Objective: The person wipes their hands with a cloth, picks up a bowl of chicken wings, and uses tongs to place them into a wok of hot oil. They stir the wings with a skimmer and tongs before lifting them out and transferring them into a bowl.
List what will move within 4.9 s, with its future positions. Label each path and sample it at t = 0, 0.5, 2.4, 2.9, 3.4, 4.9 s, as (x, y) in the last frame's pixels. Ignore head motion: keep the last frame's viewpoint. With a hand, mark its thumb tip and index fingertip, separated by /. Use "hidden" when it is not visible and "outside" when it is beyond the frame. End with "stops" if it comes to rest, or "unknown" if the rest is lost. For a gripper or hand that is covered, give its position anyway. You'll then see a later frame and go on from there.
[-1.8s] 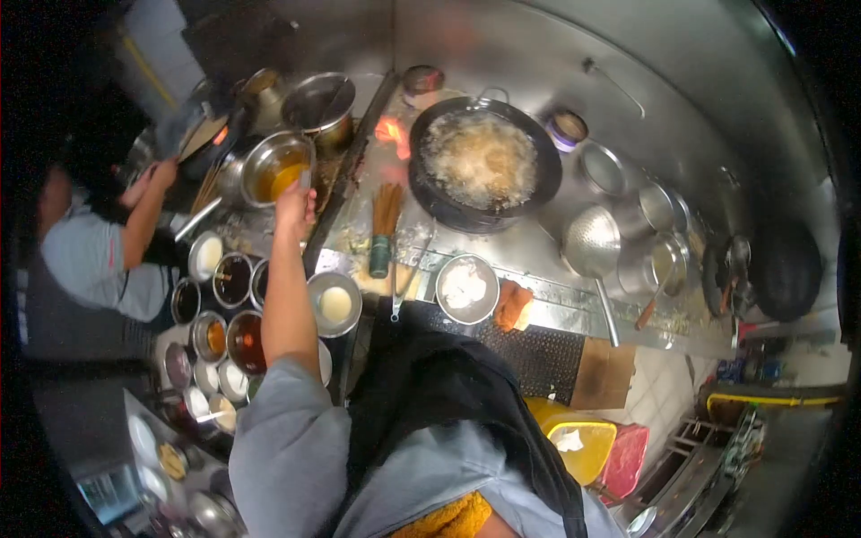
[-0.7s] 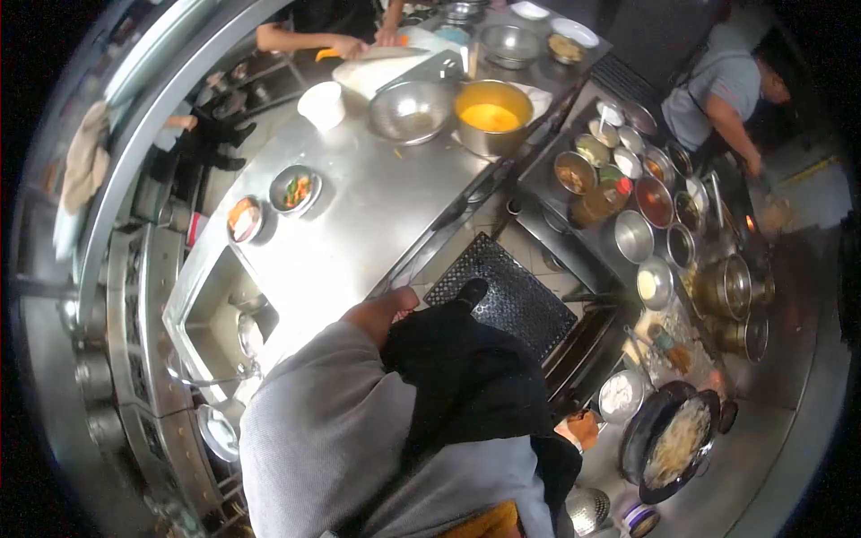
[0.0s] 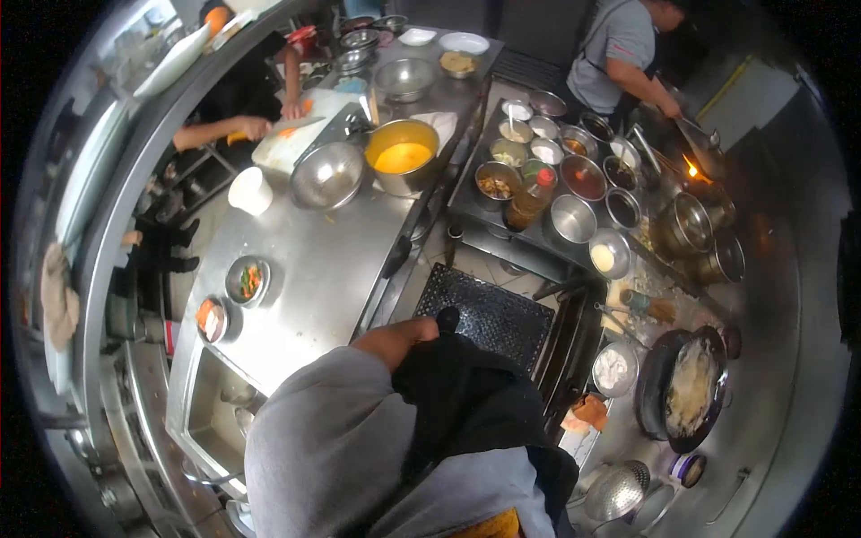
left hand: (428, 336)/(426, 335) (479, 306)/(477, 307) unknown
right hand: (534, 398)/(531, 398) (518, 427)/(517, 427) unknown

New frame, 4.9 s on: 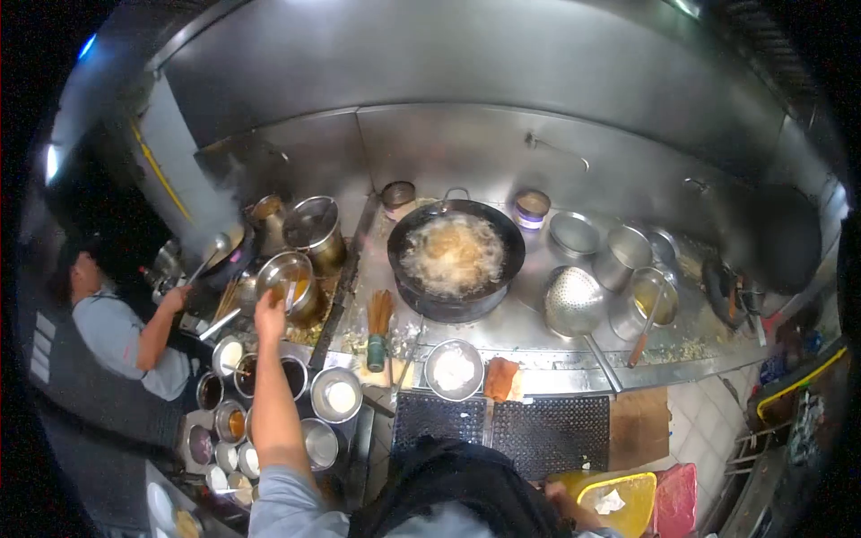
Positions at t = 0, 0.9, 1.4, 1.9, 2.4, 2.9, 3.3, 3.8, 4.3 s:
wire mesh strainer: (285, 280) (397, 219) (411, 251) (410, 227) (434, 249) (433, 258) (418, 245) (423, 232) (447, 233)
left hand: (282, 297)/(274, 288) (349, 282)/(353, 265) (380, 308)/(381, 290) (370, 297)/(374, 279) (385, 309)/(387, 295) (383, 329)/(383, 312) (370, 322)/(371, 305) (374, 289)/(378, 277) (399, 296)/(399, 283)
right hand: (537, 492)/(544, 488) (531, 479)/(527, 480) (553, 503)/(550, 506) (553, 499)/(550, 500) (558, 494)/(553, 496) (555, 497)/(550, 498) (552, 490)/(549, 489) (546, 506)/(545, 502) (549, 492)/(548, 492)

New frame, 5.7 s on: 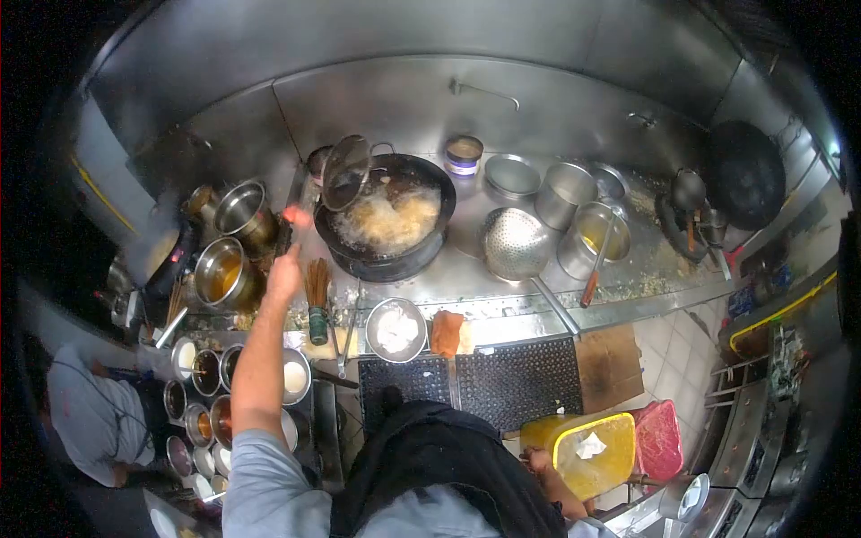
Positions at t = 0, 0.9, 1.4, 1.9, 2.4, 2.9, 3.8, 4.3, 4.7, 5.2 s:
wire mesh strainer: (344, 175) (389, 215) (378, 216) (354, 189) (338, 196) (377, 212) (320, 192) (342, 180) (380, 172) (387, 157)
left hand: (297, 259)/(299, 245) (342, 290)/(341, 275) (324, 302)/(324, 286) (316, 286)/(313, 267) (293, 266)/(294, 253) (331, 286)/(328, 271) (290, 284)/(287, 270) (302, 253)/(304, 241) (330, 241)/(329, 232) (325, 239)/(326, 227)
right hand: (525, 446)/(522, 446) (527, 448)/(523, 444) (520, 448)/(519, 447) (529, 449)/(524, 451) (524, 448)/(520, 450) (528, 443)/(523, 444) (523, 434)/(519, 435) (507, 451)/(505, 451) (517, 432)/(515, 434) (517, 430)/(518, 430)

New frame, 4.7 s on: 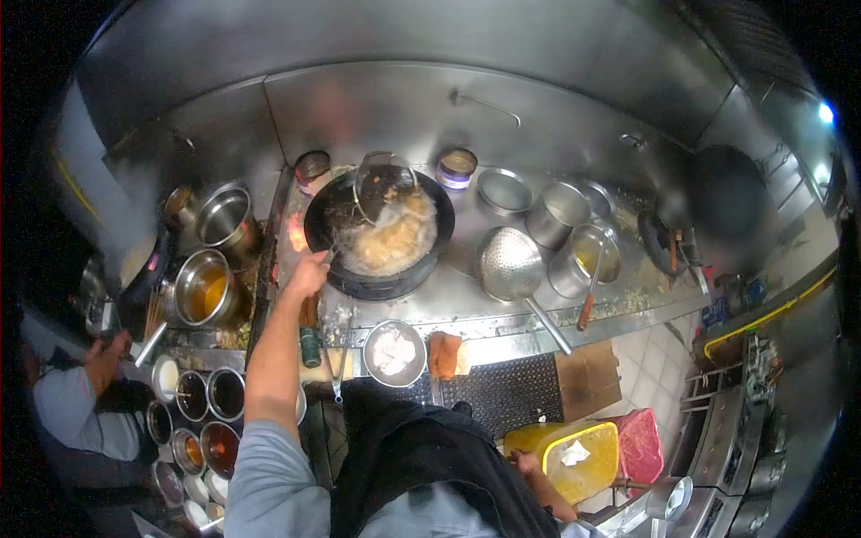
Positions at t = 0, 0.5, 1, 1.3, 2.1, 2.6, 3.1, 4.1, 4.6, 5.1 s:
wire mesh strainer: (383, 190) (394, 176) (316, 163) (317, 160) (345, 232) (337, 227) (335, 214) (376, 235) (356, 232) (351, 214)
left hand: (328, 263)/(327, 251) (326, 262)/(325, 248) (289, 214)/(286, 207) (273, 253)/(270, 239) (299, 318)/(299, 304) (280, 325)/(281, 310) (284, 309)/(283, 293) (314, 317)/(316, 307) (297, 331)/(301, 318) (286, 323)/(290, 305)
right hand: (512, 447)/(509, 448) (513, 445)/(513, 444) (516, 456)/(516, 453) (509, 468)/(510, 461) (502, 454)/(499, 453) (501, 446)/(499, 437) stops

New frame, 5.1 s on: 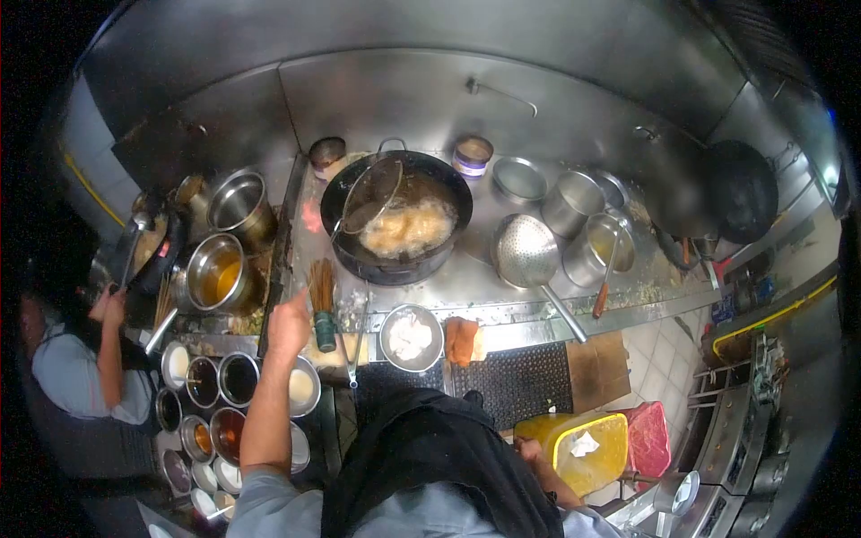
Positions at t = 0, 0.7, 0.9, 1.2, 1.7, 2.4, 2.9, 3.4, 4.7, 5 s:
wire mesh strainer: (370, 196) (307, 166) (260, 165) (218, 268) stops
large perforated steel skimmer: (527, 253) (527, 253) (527, 253) (529, 250) (533, 202) (417, 180) (402, 222) (410, 229) (425, 238) (425, 238)
metal tongs: (354, 344) (354, 344) (354, 344) (354, 344) (354, 344) (354, 344) (348, 338) (352, 338) (469, 396) (499, 427)
steel bowl of floured chicken wings: (410, 338) (410, 338) (410, 338) (410, 338) (410, 338) (410, 338) (410, 338) (410, 338) (544, 426) (549, 415)
left hand: (304, 305)/(308, 287) (261, 285)/(259, 269) (251, 274)/(248, 260) (235, 272)/(234, 266) (229, 277)/(228, 269) (220, 303)/(216, 297) (360, 366)/(346, 342) (354, 377)/(332, 351) (462, 451)/(447, 431) (481, 461)/(486, 435)
right hand: (514, 435)/(509, 436) (525, 414)/(521, 416) (568, 367)/(565, 370) (569, 325)/(576, 324) (558, 284)/(561, 275) (499, 253)/(494, 228) (469, 285)/(466, 260) (460, 293)/(467, 267) (553, 441)/(550, 439) (560, 434)/(558, 431)

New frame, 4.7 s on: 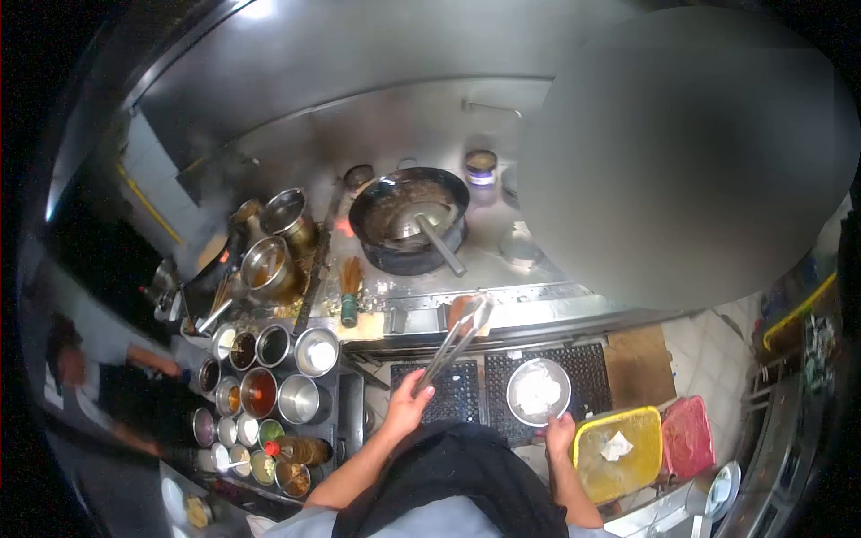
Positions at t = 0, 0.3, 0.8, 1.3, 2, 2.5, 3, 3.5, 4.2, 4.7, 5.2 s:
metal tongs: (451, 347) (472, 371) (457, 373) (432, 361) (443, 378) (431, 349) (439, 369) (429, 366) (421, 342) (390, 308) (337, 230)
steel bowl of floured chicken wings: (538, 393) (535, 374) (494, 367) (483, 361) (477, 355) (475, 355) (474, 362) (475, 349) (468, 340) (463, 321) (439, 281)
floured chicken wing: hidden hidden hidden hidden hidden hidden hidden hidden hidden (458, 293) (382, 209)
left hand: (431, 386)/(421, 368) (439, 388)/(443, 360) (426, 387)/(430, 366) (395, 380)/(401, 356) (410, 390)/(410, 377) (404, 373)/(413, 345) (410, 373)/(425, 350) (401, 371)/(405, 351) (387, 363)/(396, 334) (353, 329)/(359, 303) (306, 241)/(307, 221)
right hand: (551, 413)/(549, 411) (551, 398)/(550, 395) (518, 382)/(516, 384) (509, 374)/(507, 374) (503, 370)/(501, 369) (499, 367)/(496, 364) (500, 369)/(499, 366) (499, 365)/(498, 361) (492, 357)/(489, 353) (486, 337)/(484, 335) (463, 297)/(461, 293)

